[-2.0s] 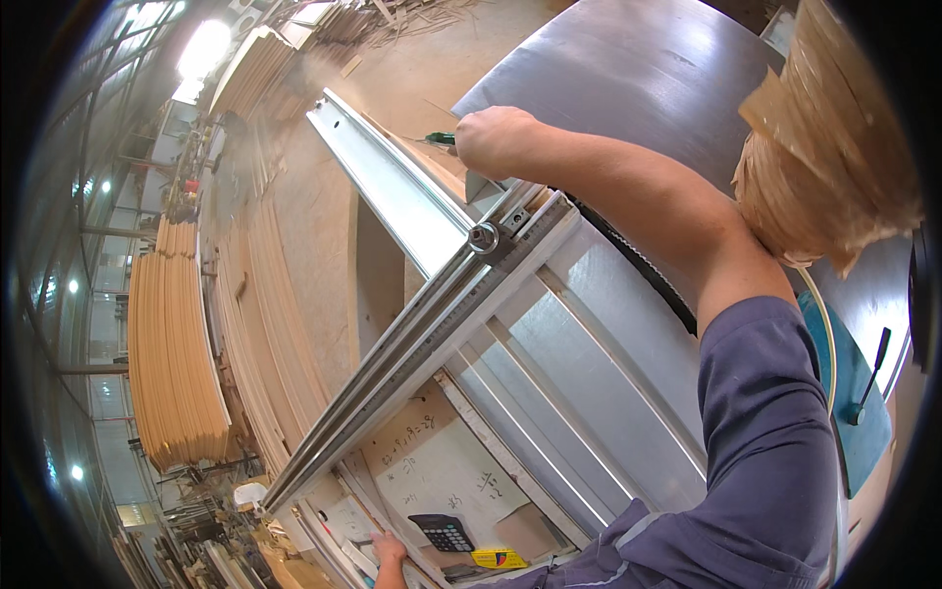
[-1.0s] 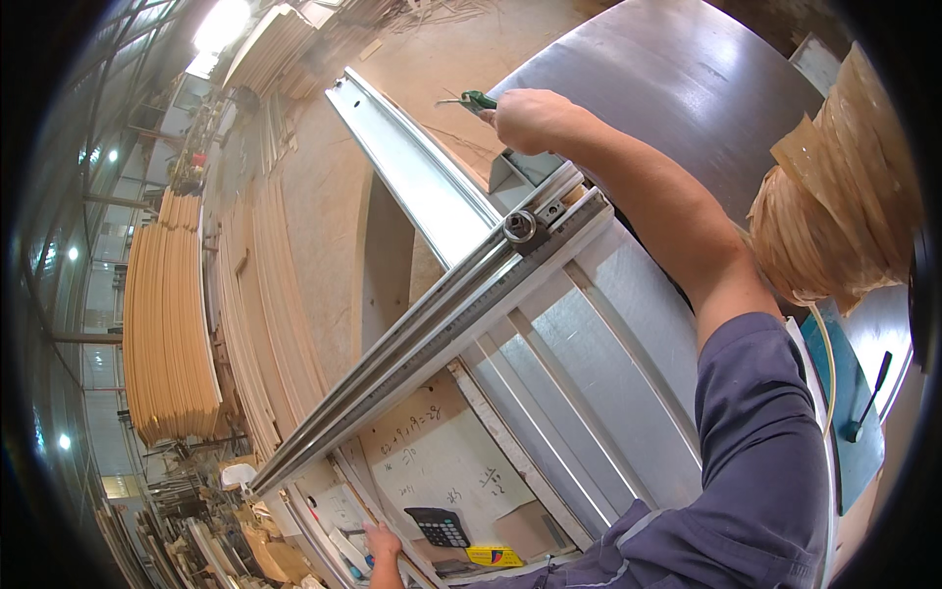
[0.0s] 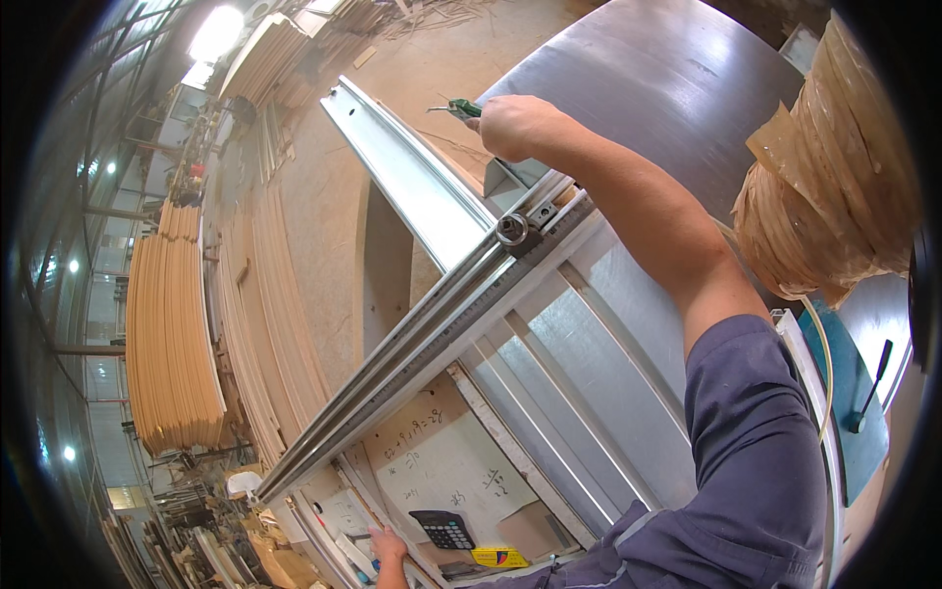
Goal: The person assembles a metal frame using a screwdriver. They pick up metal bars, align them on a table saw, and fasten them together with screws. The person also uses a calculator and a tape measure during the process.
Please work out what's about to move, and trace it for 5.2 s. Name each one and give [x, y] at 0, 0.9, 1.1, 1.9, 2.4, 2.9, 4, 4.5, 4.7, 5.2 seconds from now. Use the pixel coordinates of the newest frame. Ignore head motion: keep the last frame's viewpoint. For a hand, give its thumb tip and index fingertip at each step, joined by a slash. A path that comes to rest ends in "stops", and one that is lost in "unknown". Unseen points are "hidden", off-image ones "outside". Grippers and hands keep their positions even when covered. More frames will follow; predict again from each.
green air blow gun with hose: [465, 109] [394, 187] [345, 215] [325, 320] [364, 273] [339, 557] outside outside outside outside
aluminium sliding saw table with crosscut frame: [542, 377] [564, 398] [570, 394] [526, 424] [540, 435] [527, 446] [609, 551] [675, 555] [668, 566] outside
left hand: [388, 527]/[369, 529] [397, 526]/[378, 525] [401, 524]/[382, 523] [410, 525]/[390, 523] [407, 519]/[387, 516] [407, 500]/[386, 497] [503, 582]/[481, 575] outside stops
right hand: [488, 127]/[495, 133] [404, 204]/[444, 201] [352, 228]/[389, 218] [341, 328]/[351, 317] [368, 284]/[397, 272] [344, 565]/[361, 552] outside outside outside outside

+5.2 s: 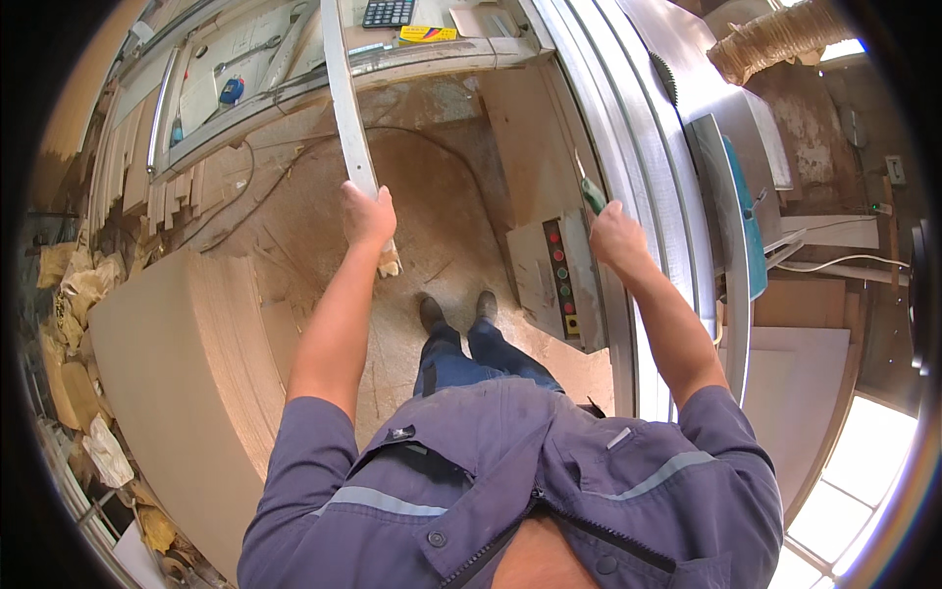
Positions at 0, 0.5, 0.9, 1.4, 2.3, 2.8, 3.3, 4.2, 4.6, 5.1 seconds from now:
green air blow gun with hose: [593, 194] [691, 197] [729, 184] [775, 183] [793, 263] [779, 141] [700, 81] outside [502, 14] [538, 48]
aluminium sliding saw table with crosscut frame: [603, 96] [661, 55] [681, 12] outside [694, 37] [697, 35] [657, 15] outside outside outside
left hand: [388, 186]/[358, 184] [389, 205]/[359, 200] [388, 219]/[353, 213] [373, 248]/[338, 241] [355, 152]/[321, 148] [353, 154]/[319, 148] [337, 169]/[311, 164] [355, 179]/[315, 175] [363, 169]/[328, 168] [366, 163]/[327, 161]
right hand: [601, 221]/[616, 222] [683, 204]/[695, 223] [723, 197]/[729, 212] [769, 192]/[770, 213] [795, 269]/[791, 297] [783, 146]/[782, 170] [708, 86]/[715, 100] [558, 3]/[570, 16] [512, 21]/[527, 33] [549, 61]/[562, 72]

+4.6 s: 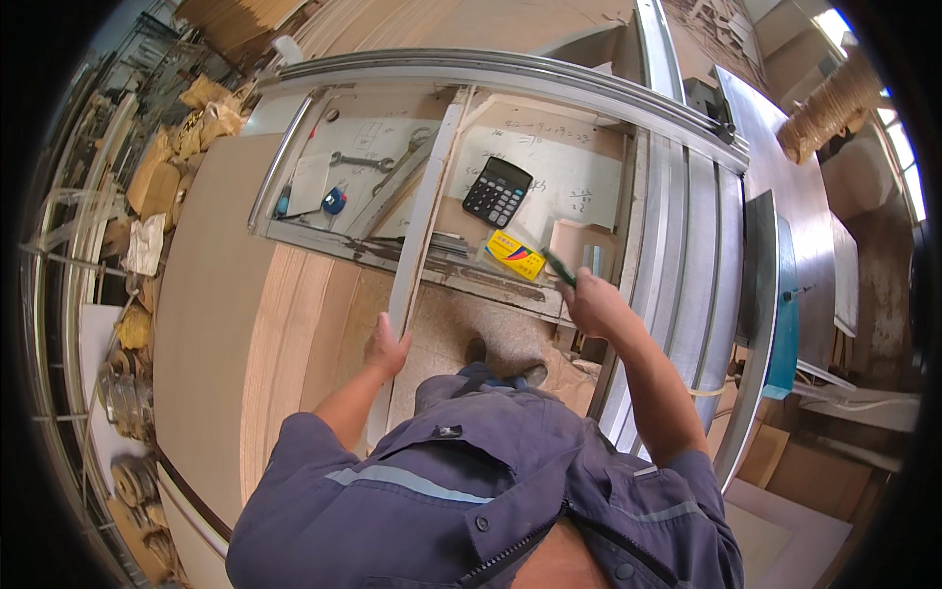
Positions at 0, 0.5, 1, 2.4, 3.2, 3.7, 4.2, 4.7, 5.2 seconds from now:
green air blow gun with hose: [559, 268] [576, 315] [586, 373] [491, 483] [425, 555] [420, 577] outside outside outside
aluminium sliding saw table with crosscut frame: [670, 265] [668, 281] [672, 306] [652, 354] [638, 390] outside stops
left hand: [408, 335]/[386, 319] [413, 328]/[389, 308] [420, 318]/[400, 302] [404, 396]/[383, 378] [405, 384]/[388, 368] [441, 442]/[448, 426] [380, 455]/[383, 446] [438, 549]/[447, 542] outside
right hand: [556, 291]/[576, 294] [569, 341]/[586, 345] [570, 401]/[581, 404] [483, 504]/[503, 502] [430, 566]/[451, 558] [415, 585]/[436, 577] outside outside outside

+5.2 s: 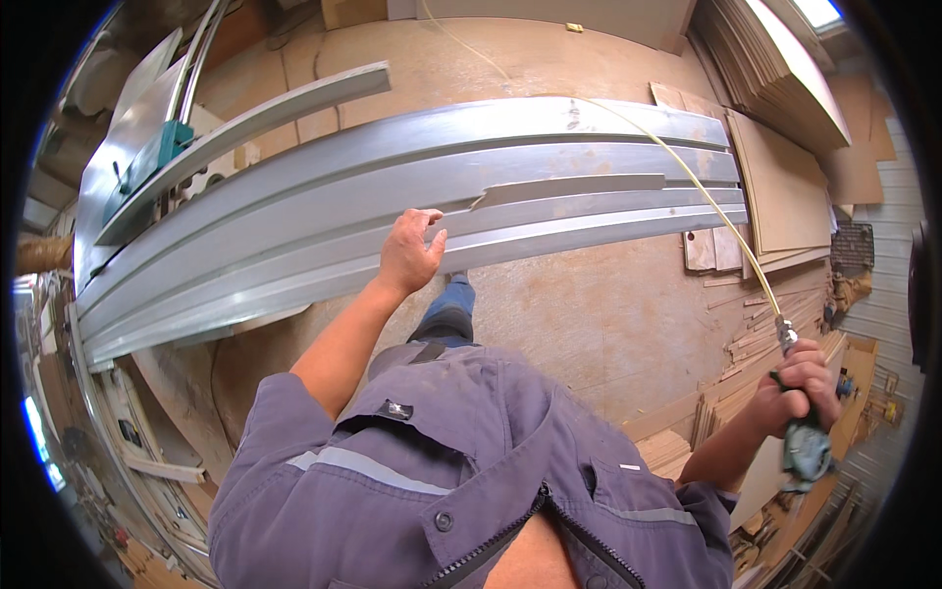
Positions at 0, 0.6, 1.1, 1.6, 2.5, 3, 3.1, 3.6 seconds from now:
green air blow gun with hose: [805, 446] [767, 336] [599, 276] [745, 206] [751, 247] [786, 264] [795, 267] [787, 197]
thin wooden strip: [571, 187] [584, 191] [441, 148] [422, 146] [508, 153] [551, 154] stops
left hand: [442, 238]/[438, 219] [491, 210]/[491, 200] [385, 233]/[377, 233] [378, 234]/[370, 233] [456, 209]/[445, 189] [750, 260]/[768, 216] [786, 271]/[800, 251] [776, 195]/[783, 188]
right hand: [776, 404]/[804, 370] [738, 294]/[769, 291] [625, 266]/[627, 261] [746, 224]/[741, 222] [756, 262]/[762, 259] [778, 260]/[786, 252] [788, 260]/[797, 249] [785, 251]/[791, 238]

